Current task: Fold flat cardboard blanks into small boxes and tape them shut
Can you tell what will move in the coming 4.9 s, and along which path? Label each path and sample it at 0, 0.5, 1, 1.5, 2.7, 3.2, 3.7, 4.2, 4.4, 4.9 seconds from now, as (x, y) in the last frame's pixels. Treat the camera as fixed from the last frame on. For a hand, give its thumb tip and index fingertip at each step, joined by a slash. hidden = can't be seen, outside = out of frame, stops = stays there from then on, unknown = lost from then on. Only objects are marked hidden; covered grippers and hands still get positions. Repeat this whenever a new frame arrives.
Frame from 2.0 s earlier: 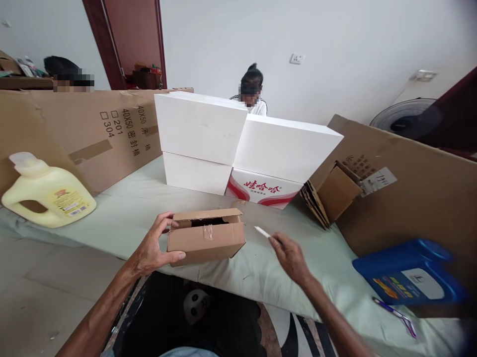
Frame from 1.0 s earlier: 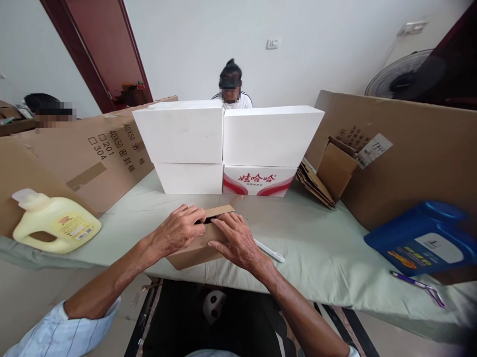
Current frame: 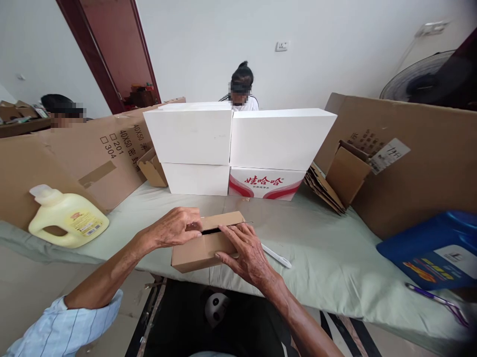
small brown cardboard box: (207, 244) (208, 245) (206, 243) (205, 242) (211, 255) (211, 255) (211, 255) (206, 240) (203, 237) (205, 244)
left hand: (200, 232)/(198, 235) (201, 224)/(197, 230) (200, 195)/(194, 195) (197, 205)/(198, 212) (233, 207)/(248, 180) (234, 214)/(246, 183) (166, 212)/(167, 205) (175, 224)/(186, 223) (179, 225)/(187, 217) (198, 242)/(195, 236)
right hand: (215, 252)/(215, 227) (215, 254)/(216, 229) (214, 248)/(214, 224) (213, 242)/(216, 219) (250, 182)/(206, 169) (224, 201)/(206, 194) (283, 175)/(276, 167) (230, 237)/(230, 218) (233, 235)/(233, 234) (233, 261)/(223, 251)

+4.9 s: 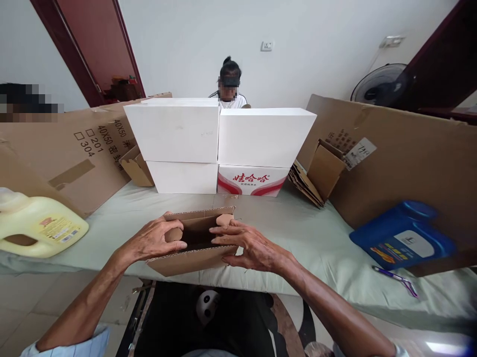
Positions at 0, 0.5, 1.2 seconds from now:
left hand: (187, 242)/(184, 236) (175, 246)/(172, 241) (157, 264)/(173, 239)
right hand: (222, 258)/(213, 249) (220, 254)/(202, 235) (219, 257)/(223, 237)

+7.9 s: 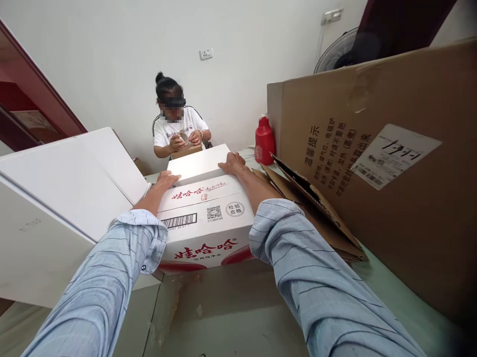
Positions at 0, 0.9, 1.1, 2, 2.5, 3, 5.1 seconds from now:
plain white box: (199, 165) (182, 138) (175, 165) (154, 194) (160, 192) (154, 193) (154, 193)
small brown cardboard box: hidden outside outside outside outside outside (9, 270)
left hand: (179, 172)/(174, 170) (155, 184)/(131, 161) (142, 232)/(117, 203) (131, 276)/(138, 245) outside outside (28, 259)/(24, 253)
right hand: (219, 165)/(226, 159) (231, 163)/(254, 139) (246, 200)/(279, 166) (232, 209)/(241, 196) (227, 202)/(234, 196) (220, 302)/(222, 267) unknown

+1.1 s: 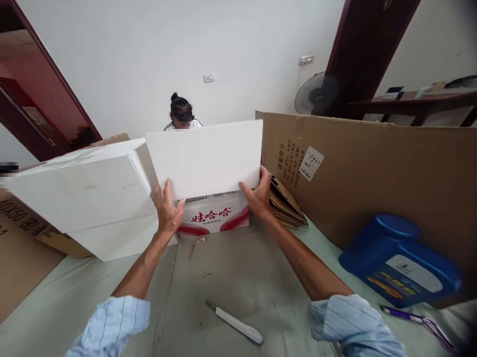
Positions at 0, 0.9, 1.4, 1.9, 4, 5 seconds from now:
white utility knife: (236, 323) (236, 323) (236, 323) (236, 323) hidden (217, 290)
plain white box: (207, 161) (197, 174) stops
small brown cardboard box: (66, 243) (66, 243) (66, 243) (66, 243) (71, 232) outside
left hand: (181, 199)/(169, 181) (171, 226)/(174, 210) (142, 293)/(149, 275) (107, 348)/(118, 327) (83, 225)/(78, 222) outside
right hand: (240, 182)/(257, 165) (233, 186)/(237, 182) (230, 181)/(233, 181) (226, 228)/(226, 216) unknown

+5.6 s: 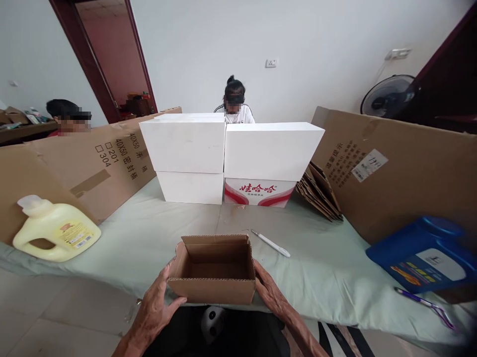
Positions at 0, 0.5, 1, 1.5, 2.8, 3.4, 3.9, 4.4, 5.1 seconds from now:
white utility knife: (271, 244) (271, 244) (271, 244) (268, 243) (204, 221) (210, 220) (239, 219) (282, 224) (280, 251)
small brown cardboard box: (213, 270) (213, 267) (211, 240) (207, 240) (202, 242) (207, 244) (213, 243) (212, 242) (208, 240)
left hand: (178, 291)/(165, 262) (174, 274)/(164, 246) (181, 246)/(178, 221) (185, 244)/(173, 231) (184, 243)/(178, 232) (183, 243)/(175, 235) (183, 243)/(176, 237) (186, 241)/(184, 233) (183, 242)/(183, 228)
right hand: (251, 273)/(244, 254) (252, 264)/(243, 253) (247, 241)/(238, 256) (269, 243)/(272, 248) (207, 220)/(218, 223) (213, 212)/(219, 219) (237, 216)/(247, 223) (279, 226)/(283, 234) (230, 238)/(226, 228)

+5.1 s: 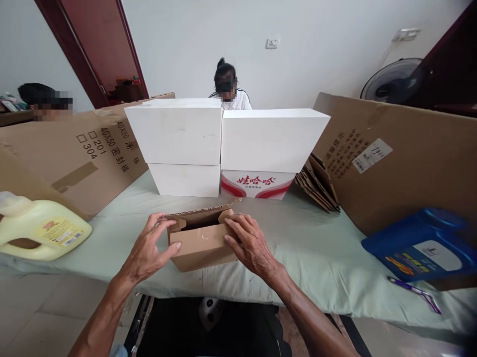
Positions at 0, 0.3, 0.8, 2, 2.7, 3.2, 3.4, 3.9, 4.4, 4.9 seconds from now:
white utility knife: (281, 249) (280, 266) (280, 266) (280, 266) (280, 266) (280, 266) (280, 266) hidden hidden hidden
small brown cardboard box: (203, 239) (205, 238) (205, 241) (207, 246) (205, 250) (204, 246) (204, 245) (206, 242) (205, 243) (202, 243)
left hand: (177, 239)/(177, 224) (199, 242)/(202, 227) (201, 233)/(205, 235) (196, 224)/(198, 221) (210, 224)/(207, 235) (195, 203)/(187, 210) (180, 197)/(172, 204) (159, 214)/(160, 219) (145, 228)/(146, 234) (119, 246)/(115, 264)
right hand: (227, 235)/(223, 223) (222, 232)/(217, 224) (223, 232)/(217, 224) (223, 219)/(217, 224) (223, 221)/(217, 227) (223, 221)/(216, 225) (223, 219)/(216, 223) (221, 214)/(215, 215) (220, 215)/(215, 215) (213, 252)/(210, 230)

